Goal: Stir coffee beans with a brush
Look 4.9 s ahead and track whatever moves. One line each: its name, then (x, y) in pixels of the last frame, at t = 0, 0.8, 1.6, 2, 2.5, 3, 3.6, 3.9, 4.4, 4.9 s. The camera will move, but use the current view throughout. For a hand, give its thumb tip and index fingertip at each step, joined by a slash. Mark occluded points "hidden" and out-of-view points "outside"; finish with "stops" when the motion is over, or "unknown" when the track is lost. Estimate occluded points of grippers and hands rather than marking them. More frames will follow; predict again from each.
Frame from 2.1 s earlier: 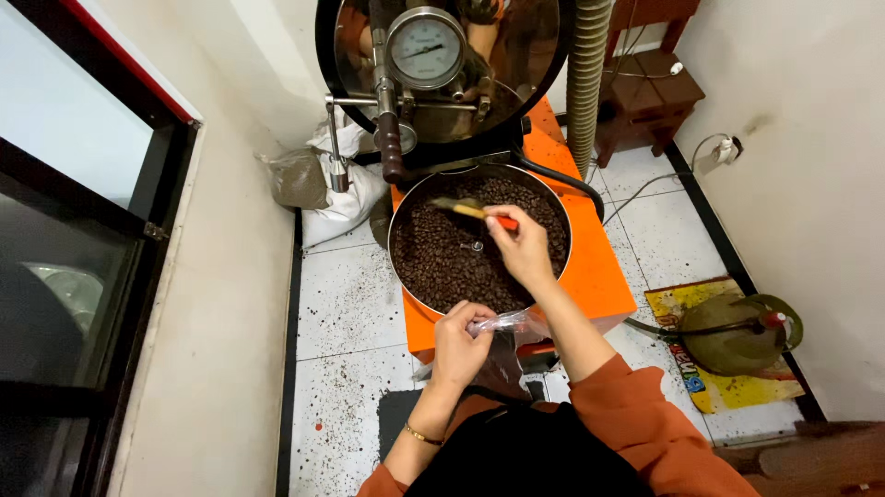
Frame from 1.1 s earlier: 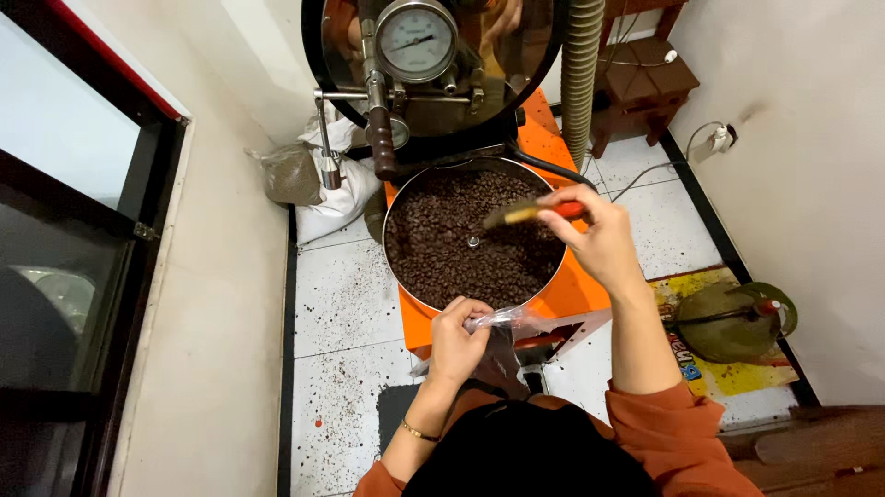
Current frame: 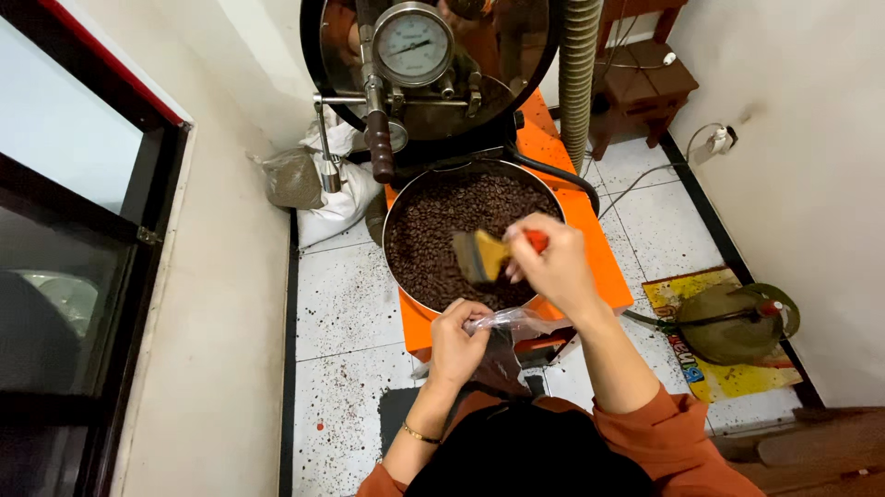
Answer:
wooden paintbrush with red handle tip: (492, 253) (455, 244) (533, 235) (525, 233) (501, 272) (506, 207) (448, 220) (459, 252) (525, 252) (529, 227)
right hand: (504, 243)/(502, 246) (479, 237)/(481, 222) (559, 221)/(554, 215) (521, 241)/(521, 232) (499, 256)/(503, 265) (520, 214)/(514, 210) (467, 221)/(465, 211) (475, 247)/(470, 236) (547, 236)/(538, 232) (529, 218)/(534, 219)

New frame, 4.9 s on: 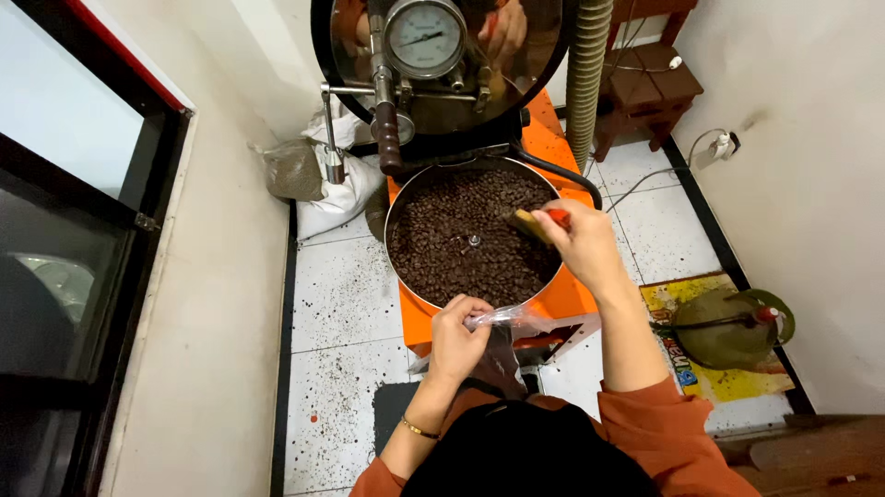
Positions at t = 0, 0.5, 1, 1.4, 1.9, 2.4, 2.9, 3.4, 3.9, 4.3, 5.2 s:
wooden paintbrush with red handle tip: (534, 224) (511, 248) (453, 242) (494, 206) (534, 200) (514, 252) (516, 226) (466, 205) (448, 246) (493, 258) (530, 234)
right hand: (533, 215)/(538, 217) (524, 224)/(521, 231) (477, 235)/(474, 229) (512, 202)/(512, 198) (541, 208)/(542, 200) (500, 249)/(504, 248) (532, 219)/(530, 219) (480, 223)/(476, 212) (471, 241)/(461, 234) (513, 252)/(505, 248) (531, 226)/(536, 224)

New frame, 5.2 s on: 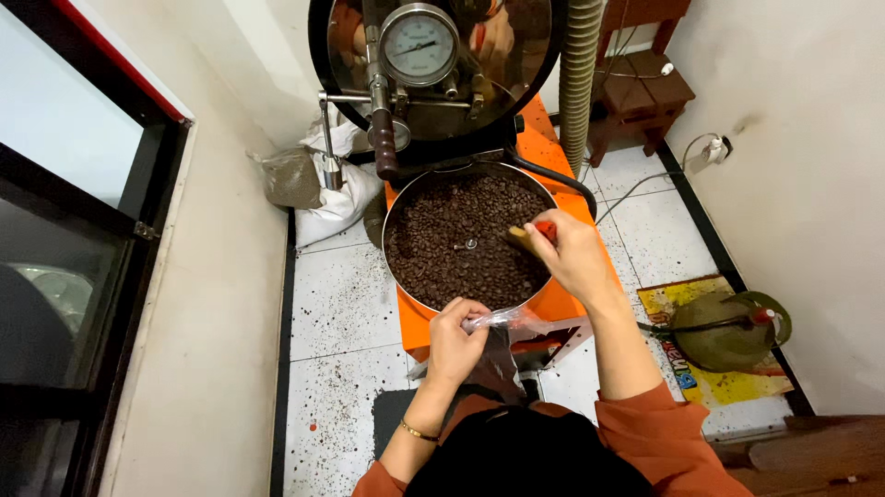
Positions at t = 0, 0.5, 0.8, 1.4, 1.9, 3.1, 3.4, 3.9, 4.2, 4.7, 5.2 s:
wooden paintbrush with red handle tip: (526, 236) (502, 250) (454, 259) (529, 240) (506, 201) (515, 224) (518, 226) (500, 256) (479, 248) (487, 253) (528, 208)
right hand: (527, 229)/(531, 227) (518, 227)/(517, 233) (486, 237)/(479, 240) (551, 214)/(547, 220) (515, 220)/(513, 210) (535, 223)/(536, 213) (525, 233)/(529, 225) (510, 240)/(514, 245) (516, 227)/(504, 230) (509, 235)/(507, 234) (551, 207)/(547, 201)

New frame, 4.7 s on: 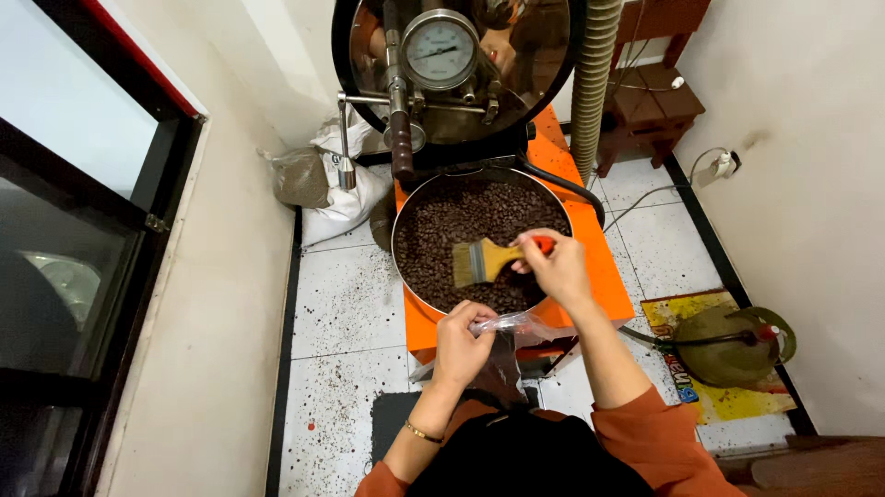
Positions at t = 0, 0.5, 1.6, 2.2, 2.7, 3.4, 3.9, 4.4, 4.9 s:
wooden paintbrush with red handle tip: (495, 257) (538, 214) (492, 257) (540, 247) (503, 248) (482, 220) (537, 202) (527, 252) (509, 257)
right hand: (518, 241)/(516, 239) (562, 214)/(557, 208) (514, 247)/(515, 240) (544, 229)/(552, 232) (535, 229)/(533, 232) (511, 207)/(508, 207) (554, 205)/(552, 200) (527, 243)/(527, 240) (529, 236)/(525, 236)

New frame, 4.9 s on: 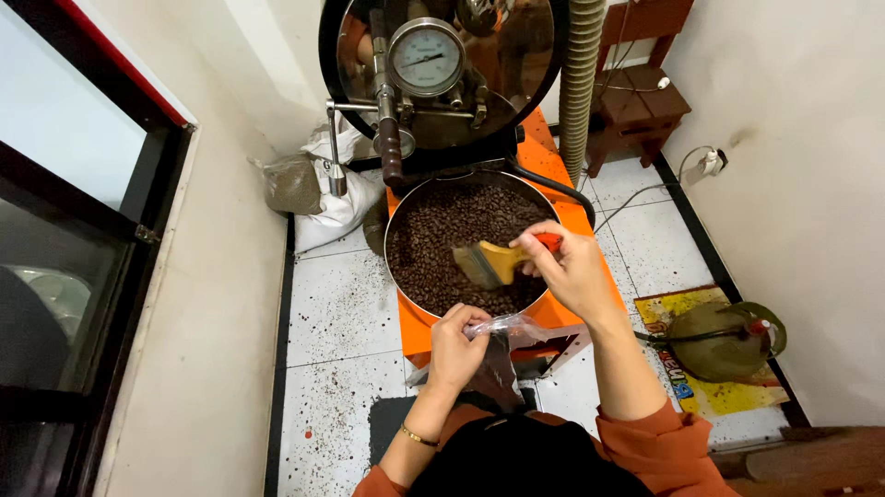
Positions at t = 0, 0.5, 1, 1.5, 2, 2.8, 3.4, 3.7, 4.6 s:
wooden paintbrush with red handle tip: (501, 260) (514, 266) (522, 211) (483, 206) (460, 255) (520, 256) (514, 224) (471, 215) (506, 263)
right hand: (520, 238)/(516, 239) (535, 238)/(532, 241) (539, 221)/(536, 214) (504, 207)/(506, 203) (484, 242)/(484, 242) (531, 250)/(535, 249) (529, 236)/(529, 228) (485, 221)/(485, 216) (518, 252)/(517, 247)

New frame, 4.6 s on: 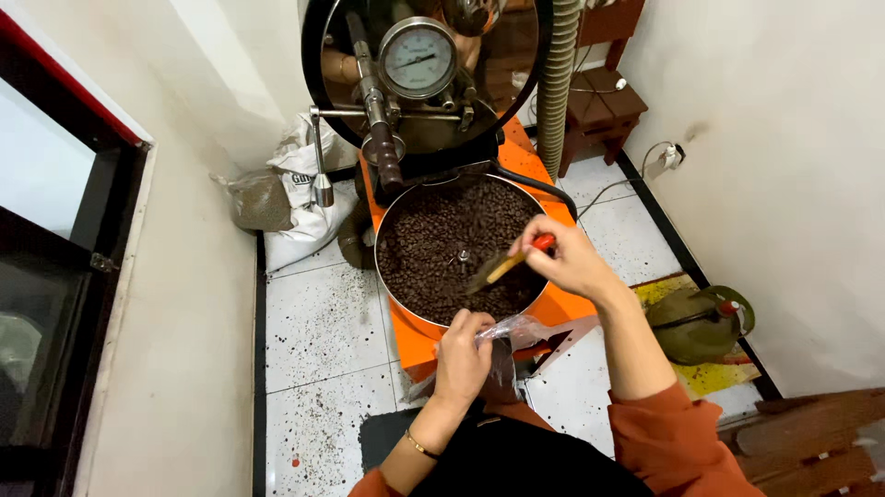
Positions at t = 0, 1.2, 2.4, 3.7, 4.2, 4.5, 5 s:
wooden paintbrush with red handle tip: (506, 265) (485, 259) (504, 230) (460, 216) (440, 259) (479, 269) (506, 216)
right hand: (518, 253)/(516, 248) (522, 245)/(520, 240) (517, 244)/(517, 236) (472, 225)/(471, 218) (455, 254)/(454, 249) (503, 267)/(500, 266) (518, 232)/(521, 220)

